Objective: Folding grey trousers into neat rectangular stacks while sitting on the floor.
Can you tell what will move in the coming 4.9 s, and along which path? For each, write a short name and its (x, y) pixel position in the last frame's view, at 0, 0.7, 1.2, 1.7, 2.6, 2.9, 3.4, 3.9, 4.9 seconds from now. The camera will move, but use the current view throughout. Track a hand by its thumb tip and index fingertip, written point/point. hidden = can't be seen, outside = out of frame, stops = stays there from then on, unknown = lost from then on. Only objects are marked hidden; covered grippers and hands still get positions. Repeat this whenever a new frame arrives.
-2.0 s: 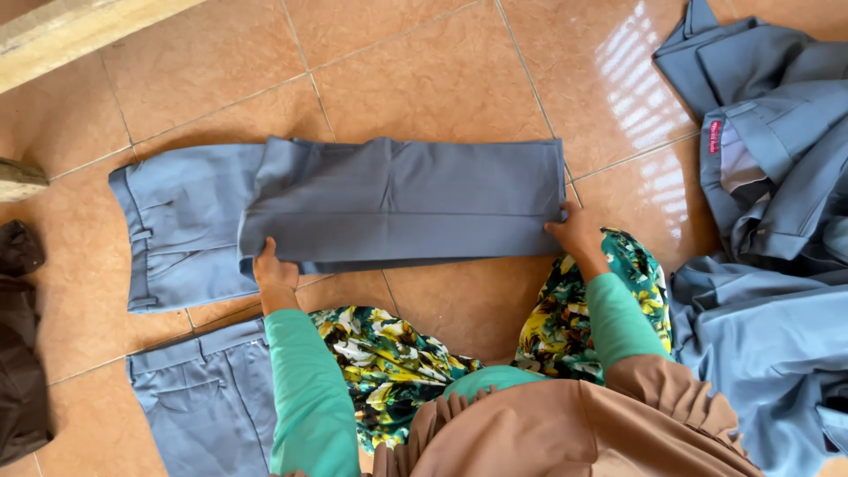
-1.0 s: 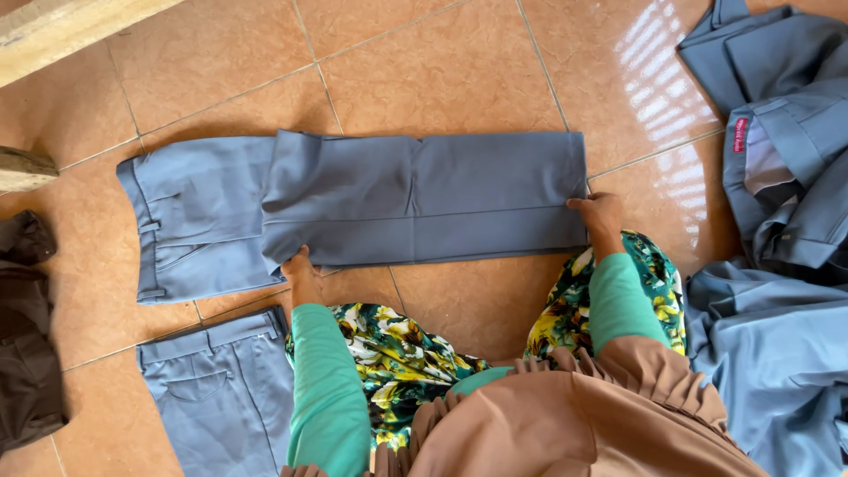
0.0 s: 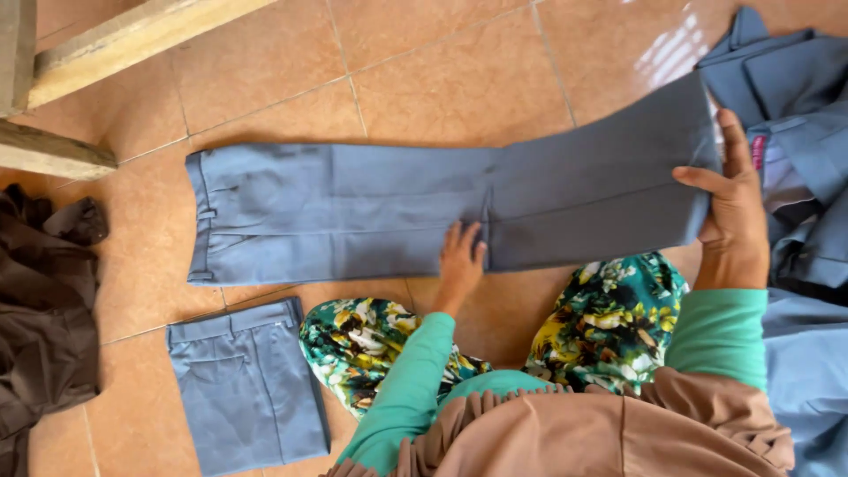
grey trousers: (444, 209) (402, 211) (399, 210) (420, 221) (439, 216) (457, 213) (463, 215) (458, 239) (475, 208)
left hand: (479, 242)/(474, 221) (394, 234)/(407, 240) (395, 254)/(390, 247) (433, 274)/(427, 257) (524, 315)/(517, 297) (432, 258)/(421, 248) (407, 263)/(389, 258) (426, 280)/(423, 280) (465, 268)/(460, 274)
right hand: (675, 169)/(719, 109) (434, 230)/(443, 188) (545, 242)/(565, 219) (576, 238)/(581, 211) (493, 281)/(483, 252) (530, 263)/(508, 233) (508, 300)/(505, 256) (515, 304)/(507, 252) (503, 267)/(496, 266)

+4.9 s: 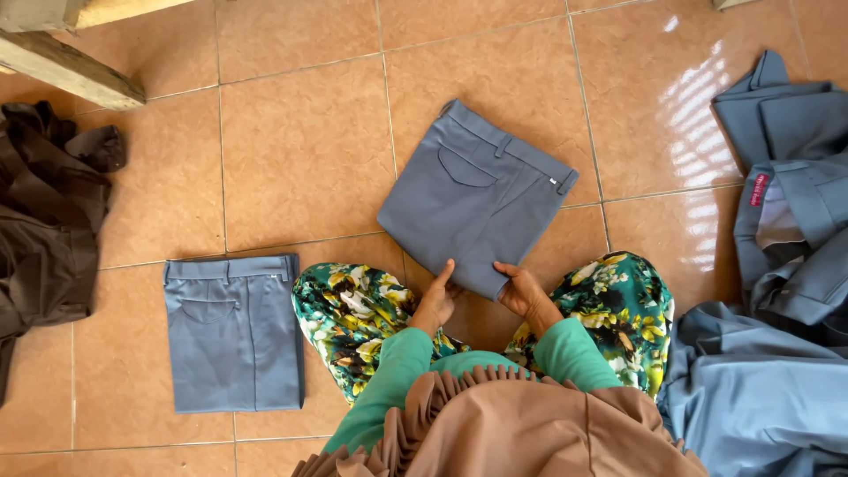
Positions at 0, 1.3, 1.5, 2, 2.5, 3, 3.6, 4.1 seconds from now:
grey trousers: (477, 199) (267, 257) (194, 319) (238, 329) stops
left hand: (458, 252)/(452, 261) (242, 321)/(239, 302) (214, 382)/(195, 377) (259, 393)/(236, 397) (258, 356)/(216, 362) (267, 311)/(229, 306) (347, 233)/(314, 212) (464, 220)/(448, 187)
right hand: (495, 260)/(488, 260) (321, 167)/(321, 155) (236, 226)/(249, 201) (283, 271)/(298, 248) (277, 279)/(266, 251) (270, 298)/(253, 272) (374, 225)/(373, 193) (489, 213)/(508, 185)

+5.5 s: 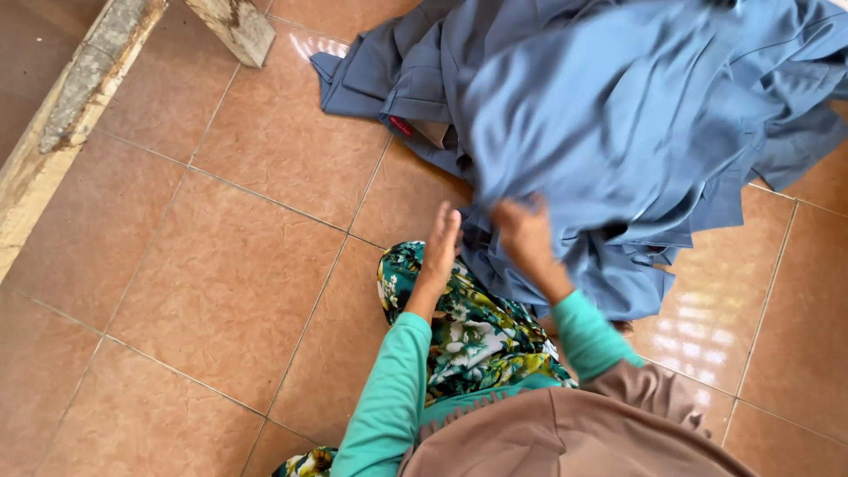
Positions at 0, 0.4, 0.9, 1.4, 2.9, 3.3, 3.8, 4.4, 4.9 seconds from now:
grey trousers: (583, 139) (555, 212) (555, 179) (474, 208) (432, 222) (396, 219) (322, 289) (315, 295) (253, 370)
left hand: (461, 216)/(448, 203) (432, 246)/(416, 226) (495, 312)/(439, 235) (349, 321)/(361, 313) (268, 287)/(285, 299) (216, 312)/(240, 323) (212, 459)/(243, 468) (306, 372)/(284, 385) outside
right hand: (501, 216)/(497, 213) (551, 242)/(563, 217) (491, 168)/(484, 149) (330, 247)/(312, 225) (320, 313)/(306, 303) (336, 300)/(329, 281) (307, 370)/(299, 370) (317, 363)/(317, 359) (333, 338)/(332, 335)

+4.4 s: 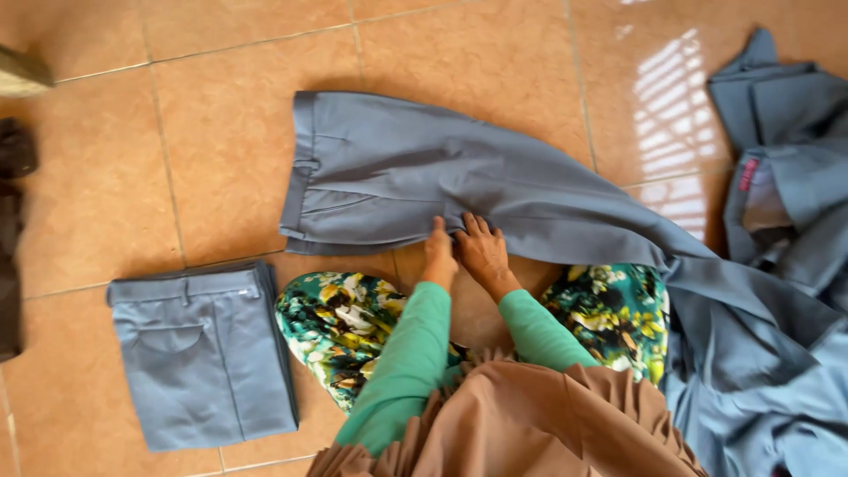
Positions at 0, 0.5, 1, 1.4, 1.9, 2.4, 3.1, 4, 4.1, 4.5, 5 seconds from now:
grey trousers: (523, 199) (408, 184) (388, 188) (362, 172) (365, 177) (362, 176) (369, 178) (368, 179) (364, 181) (366, 182) (374, 191)
left hand: (451, 237)/(417, 222) (289, 212)/(296, 233) (414, 208)/(415, 226) (312, 169)/(329, 175) (293, 180)/(306, 188) (296, 201)/(306, 224) (333, 219)/(339, 240) (360, 205)/(339, 209) (361, 212)/(336, 211) (357, 232)/(321, 228) (409, 211)/(381, 200)
right hand: (460, 240)/(460, 236) (498, 242)/(493, 236) (492, 236)/(496, 234) (548, 213)/(552, 209) (597, 176)/(595, 165) (594, 149)/(593, 140) (584, 183)/(600, 172) (598, 205)/(607, 195) (579, 225)/(590, 215) (601, 226)/(606, 208) (549, 206)/(567, 182)

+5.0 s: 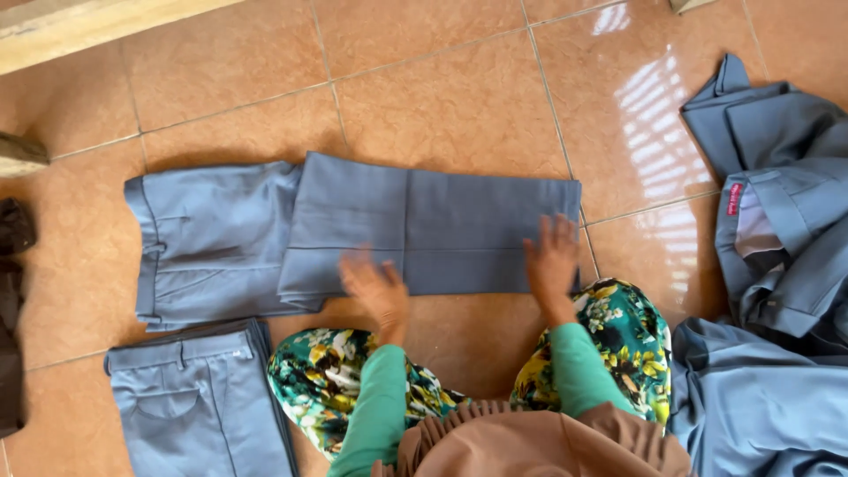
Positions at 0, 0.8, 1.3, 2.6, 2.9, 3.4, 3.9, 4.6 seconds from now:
grey trousers: (352, 238) (352, 238) (356, 236) (343, 238) (344, 239) (386, 240) (386, 240) (396, 235)
left hand: (386, 261)/(357, 252) (456, 217)/(454, 190) (423, 267)/(406, 244) (373, 257)/(362, 254) (361, 275)/(346, 261) (422, 270)/(406, 242) (407, 232)/(404, 208) (434, 316)/(409, 277)
right hand: (526, 242)/(541, 219) (512, 222)/(522, 197) (554, 248)/(584, 239) (458, 245)/(465, 228) (509, 254)/(527, 229) (542, 241)/(558, 219) (533, 203)/(539, 178) (539, 276)/(565, 250)

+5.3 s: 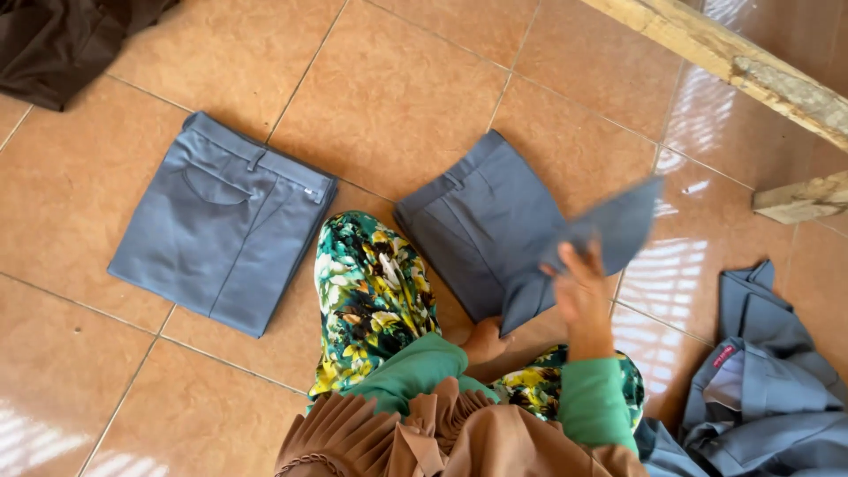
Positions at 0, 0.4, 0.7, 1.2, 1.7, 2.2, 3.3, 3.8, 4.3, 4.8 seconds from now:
grey trousers: (517, 238) (497, 239) (527, 244) (522, 247) (509, 253) (476, 204) (482, 228) (507, 226) stops
left hand: (519, 341)/(514, 323) (505, 347)/(504, 342) (457, 250)/(453, 244) (443, 245)/(430, 236) (480, 268)/(446, 266) (540, 193)/(513, 171) (492, 295)/(495, 263) (513, 248)/(517, 224) (477, 208)/(475, 180) (463, 243)/(456, 214)
right hand: (565, 247)/(595, 239) (484, 302)/(497, 273) (524, 307)/(526, 275) (510, 310)/(519, 278) (497, 327)/(518, 286) (493, 283)/(504, 276) (558, 233)/(563, 239) (538, 228)/(560, 216) (538, 231)/(559, 222) (523, 272)/(546, 256)

